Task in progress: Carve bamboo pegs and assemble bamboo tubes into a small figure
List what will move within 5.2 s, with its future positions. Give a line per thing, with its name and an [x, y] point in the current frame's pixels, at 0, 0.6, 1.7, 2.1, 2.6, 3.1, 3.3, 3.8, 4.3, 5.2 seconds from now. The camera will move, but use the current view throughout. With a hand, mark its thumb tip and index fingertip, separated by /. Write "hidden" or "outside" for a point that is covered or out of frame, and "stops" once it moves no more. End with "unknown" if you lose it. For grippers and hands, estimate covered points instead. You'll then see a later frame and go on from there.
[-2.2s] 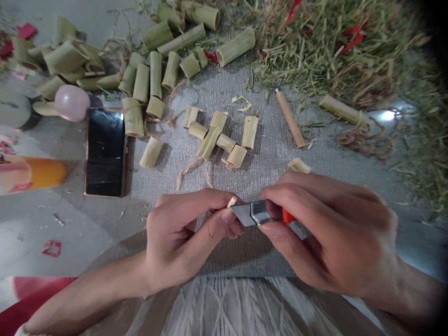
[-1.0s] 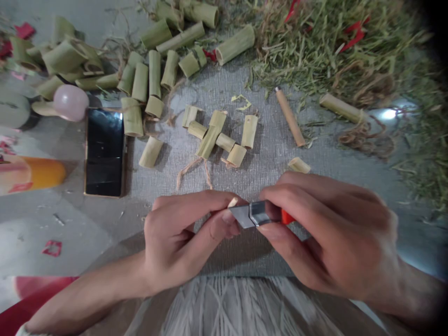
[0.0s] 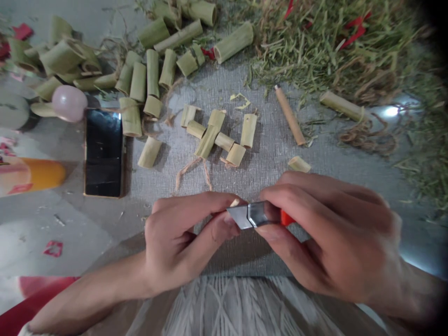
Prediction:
orange utility knife: [279, 215] [280, 216] [275, 218] [268, 205] [266, 204] [265, 203] [264, 203] [263, 205] [260, 206] [258, 207]
left hand: [240, 211]/[246, 222] [243, 215]/[256, 211] [230, 218]/[245, 224] [227, 203]/[231, 237] [228, 202]/[229, 237] [230, 204]/[229, 238] [227, 203]/[223, 242] [225, 203]/[216, 244] [227, 209]/[225, 239] [224, 212]/[230, 240]
right hand: [257, 218]/[271, 222] [261, 220]/[271, 225] [256, 229]/[267, 223] [267, 211]/[266, 220] [259, 209]/[267, 220] [259, 207]/[266, 218] [258, 209]/[263, 217] [256, 211]/[268, 223] [252, 209]/[269, 227] [248, 208]/[269, 234]

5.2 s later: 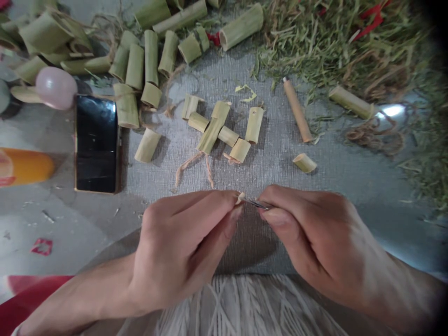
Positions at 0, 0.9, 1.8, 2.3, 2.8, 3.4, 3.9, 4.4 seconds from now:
orange utility knife: [265, 205] hidden [267, 203] [262, 208] [292, 209] [284, 212] [282, 215] [280, 211]
left hand: [229, 211]/[236, 240] [230, 199]/[240, 219] [231, 203]/[232, 227] [230, 212]/[244, 216] [236, 210]/[251, 212] [233, 211]/[253, 210] [221, 217]/[246, 208] [223, 209]/[241, 207]

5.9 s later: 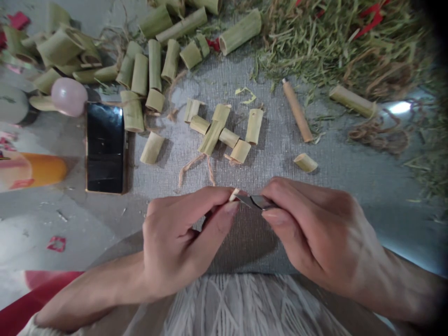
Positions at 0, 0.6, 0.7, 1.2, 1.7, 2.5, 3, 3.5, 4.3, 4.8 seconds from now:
orange utility knife: [268, 203] [267, 203] [268, 203] [267, 202] [264, 203] [264, 206] [260, 207] [293, 207] [284, 210] [279, 203]
small bamboo peg: [234, 195] [235, 195] [235, 196] [237, 195] [238, 196] [240, 201] [242, 203] [238, 197] [235, 198] [232, 193]
left hand: [226, 201]/[233, 217] [229, 206]/[240, 211] [228, 206]/[240, 212] [234, 200]/[231, 231] [236, 202]/[234, 235] [237, 208]/[229, 237] [233, 211]/[232, 238] [236, 202]/[236, 229] [237, 205]/[233, 228] [230, 201]/[231, 230]
right hand: [263, 204]/[266, 217] [260, 205]/[271, 220] [260, 206]/[270, 221] [261, 202]/[273, 224] [258, 204]/[274, 225] [258, 209]/[278, 233] [257, 209]/[275, 238] [279, 208]/[291, 237] [261, 213]/[278, 222] [251, 210]/[269, 211]

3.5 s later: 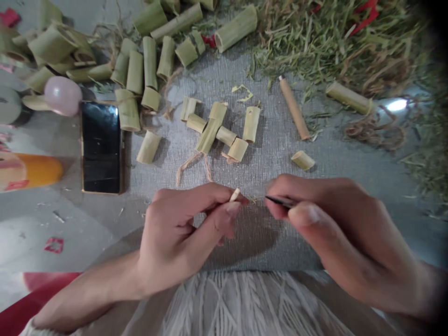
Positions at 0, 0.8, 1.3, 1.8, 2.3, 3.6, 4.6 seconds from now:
orange utility knife: [288, 203] [280, 207] [276, 201] [267, 199] [265, 197] [326, 134] [366, 104]
small bamboo peg: [234, 195] [232, 196] [228, 191] [228, 192] [230, 191] [229, 193] [227, 206]
left hand: [232, 200]/[233, 227] [233, 203]/[230, 226] [227, 199]/[228, 228] [228, 197]/[228, 226] [229, 197]/[228, 229] [226, 199]/[242, 216] [244, 220]/[248, 224]
right hand: [274, 206]/[287, 234] [258, 211]/[275, 219] [248, 208]/[266, 209] [258, 204]/[268, 214] [257, 204]/[264, 212] [327, 149]/[316, 172] [333, 112]/[341, 96]

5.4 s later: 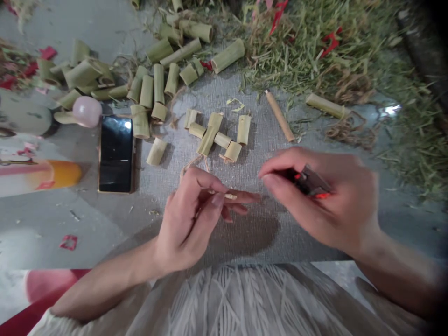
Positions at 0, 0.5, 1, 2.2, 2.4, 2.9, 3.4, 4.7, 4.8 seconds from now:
orange utility knife: [314, 186] [300, 196] [298, 192] [254, 187] [253, 187] [252, 189] [249, 192] [265, 202] [264, 202]
small bamboo peg: [230, 196] [241, 203] [243, 200] [232, 178] [232, 178] [231, 181] [230, 189] stops
left hand: [218, 195]/[221, 200] [230, 207]/[239, 211] [236, 207]/[237, 212] [233, 184]/[230, 187] [233, 183]/[231, 188] [230, 186]/[229, 192] [230, 194]/[230, 201] [231, 200]/[229, 205] [230, 200]/[229, 205]
right hand: [263, 179]/[261, 184] [242, 218]/[251, 214] [247, 202]/[258, 211] [251, 192]/[261, 208] [250, 189]/[266, 208] [249, 191]/[255, 206] [246, 195]/[264, 218] [244, 208]/[251, 212] [243, 207]/[250, 211]

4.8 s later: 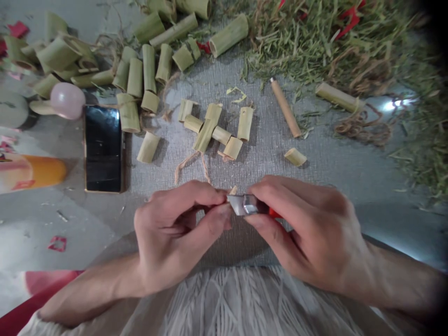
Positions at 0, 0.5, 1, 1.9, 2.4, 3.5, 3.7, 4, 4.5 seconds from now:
orange utility knife: [267, 207] [263, 202] [257, 198] [270, 211] [266, 210] [371, 103] [325, 117] [324, 113] [340, 121]
small bamboo peg: [233, 191] [229, 189] [229, 190] [229, 195] [232, 195] [232, 204] [224, 187] [209, 180] [133, 131]
left hand: [229, 205]/[227, 211] [225, 196]/[223, 201] [224, 199]/[226, 203] [221, 201]/[224, 201] [219, 207]/[227, 203] [222, 206]/[231, 214] [221, 194]/[226, 201] [203, 184]/[209, 184] [137, 136]/[141, 140]
right hand: [243, 213]/[250, 216] [255, 209]/[262, 224] [253, 204]/[260, 217] [246, 217]/[256, 214] [242, 213]/[255, 209] [328, 101]/[328, 107] [303, 112]/[304, 113] [302, 110]/[306, 106] [230, 162]/[226, 169]

